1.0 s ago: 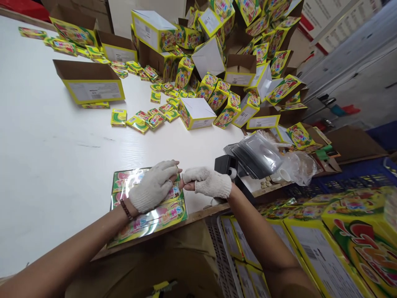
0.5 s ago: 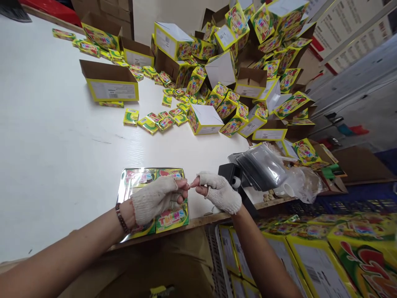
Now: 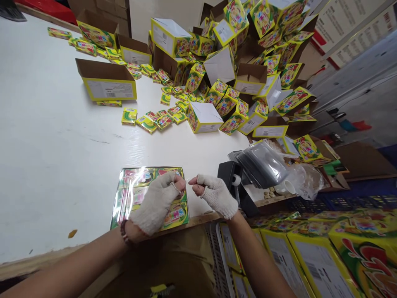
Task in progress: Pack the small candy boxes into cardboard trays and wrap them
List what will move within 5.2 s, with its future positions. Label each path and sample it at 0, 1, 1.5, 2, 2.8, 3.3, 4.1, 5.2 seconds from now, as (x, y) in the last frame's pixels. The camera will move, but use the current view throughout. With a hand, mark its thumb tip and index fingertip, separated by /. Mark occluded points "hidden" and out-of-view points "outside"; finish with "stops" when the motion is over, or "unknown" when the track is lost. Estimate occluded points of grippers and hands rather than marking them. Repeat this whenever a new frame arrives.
left hand: (189, 180)/(183, 189) (179, 177)/(174, 185) (177, 185)/(174, 180) unknown
right hand: (191, 186)/(188, 188) (197, 191)/(201, 195) (236, 213)/(237, 225) (239, 219)/(245, 229) (241, 210)/(239, 219) (238, 213)/(237, 220) (187, 189)/(195, 189) (166, 230)/(162, 208)

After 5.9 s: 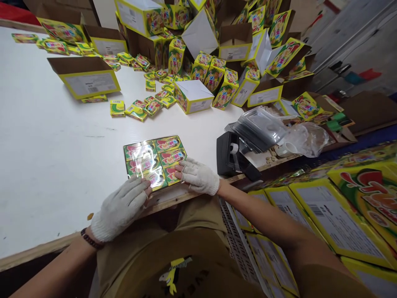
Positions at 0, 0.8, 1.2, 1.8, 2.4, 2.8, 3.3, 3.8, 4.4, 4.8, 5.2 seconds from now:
plastic-wrapped tray of candy boxes: (156, 163) (157, 149) (156, 148) (156, 145) (155, 148) stops
left hand: (143, 195)/(153, 192) (156, 179)/(155, 185) (157, 177)/(157, 184) (161, 171)/(161, 177) (161, 172)/(159, 178) (161, 172)/(160, 178) (160, 173)/(158, 180) (154, 178)/(158, 181) (151, 180)/(156, 178) (153, 179)/(158, 181) (150, 181)/(158, 178)
right hand: (185, 183)/(172, 175) (209, 163)/(204, 152) (212, 144)/(208, 135) unknown

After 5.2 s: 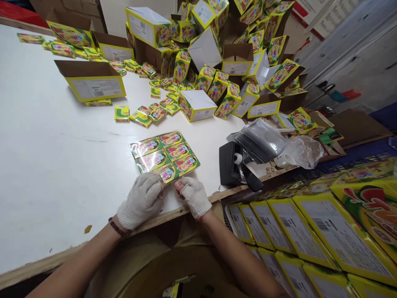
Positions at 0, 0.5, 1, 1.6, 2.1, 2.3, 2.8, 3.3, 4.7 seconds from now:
plastic-wrapped tray of candy boxes: (165, 157) (164, 157) (168, 157) (172, 154) (173, 153) (172, 154) stops
left hand: (156, 190)/(165, 188) (172, 183)/(168, 183) (144, 142)/(139, 137) (163, 183)/(167, 173) (164, 182)/(169, 186) (165, 185)/(171, 184) (163, 188)/(170, 184) (164, 186)/(170, 185) (186, 193)/(179, 207)
right hand: (174, 181)/(177, 189) (170, 184)/(177, 191) (145, 193)/(155, 168) (194, 182)/(183, 167) (249, 174)/(244, 182) (244, 173)/(242, 178) (243, 188)/(244, 194) unknown

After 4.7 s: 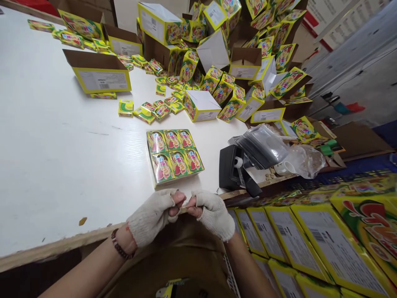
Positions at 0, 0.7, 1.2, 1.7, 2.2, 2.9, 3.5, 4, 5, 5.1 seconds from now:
plastic-wrapped tray of candy boxes: (174, 155) (172, 152) (177, 155) (179, 152) (177, 150) (180, 158) (181, 153) (182, 153) (189, 146) (188, 147)
left hand: (185, 193)/(176, 206) (156, 173)/(161, 166) (175, 186)/(174, 182) (181, 180)/(182, 177) (187, 180)/(183, 175) (153, 174)/(154, 168) (183, 171)/(183, 173) (157, 166)/(152, 171) (183, 166)/(185, 168) (182, 166)/(185, 167)
right hand: (185, 208)/(187, 214) (182, 177)/(182, 183) (190, 176)/(190, 183) (192, 175)/(192, 182) (185, 176)/(190, 183) (189, 187)/(185, 174) (192, 178)/(187, 168) (191, 179)/(184, 172) (250, 183)/(249, 189) (246, 189)/(244, 197)

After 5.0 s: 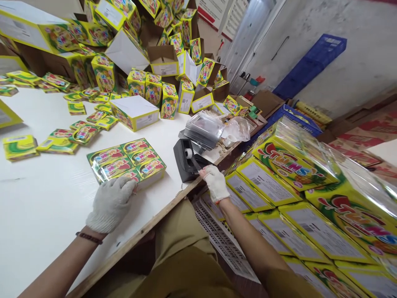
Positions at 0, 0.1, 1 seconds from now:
left hand: (130, 186)/(135, 187) (129, 187)/(135, 185) (121, 192)/(134, 186)
right hand: (200, 170)/(203, 175) (199, 177)/(201, 184) (136, 180)/(142, 187)

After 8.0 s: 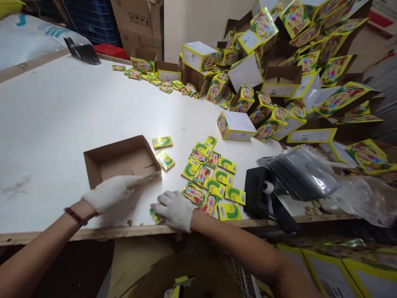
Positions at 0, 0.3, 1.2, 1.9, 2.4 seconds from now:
empty yellow cardboard tray: (122, 164) (144, 179) stops
handful of small candy boxes: (158, 214) (193, 201) (204, 198) (206, 200) (207, 195)
left hand: (136, 184)/(143, 180) (170, 206)/(161, 215) (185, 202)/(189, 199) (198, 193)/(197, 201) (201, 206)/(202, 188)
right hand: (156, 221)/(150, 207) (190, 214)/(190, 193) (207, 205)/(206, 188) (207, 210)/(213, 193) (198, 214)/(218, 184)

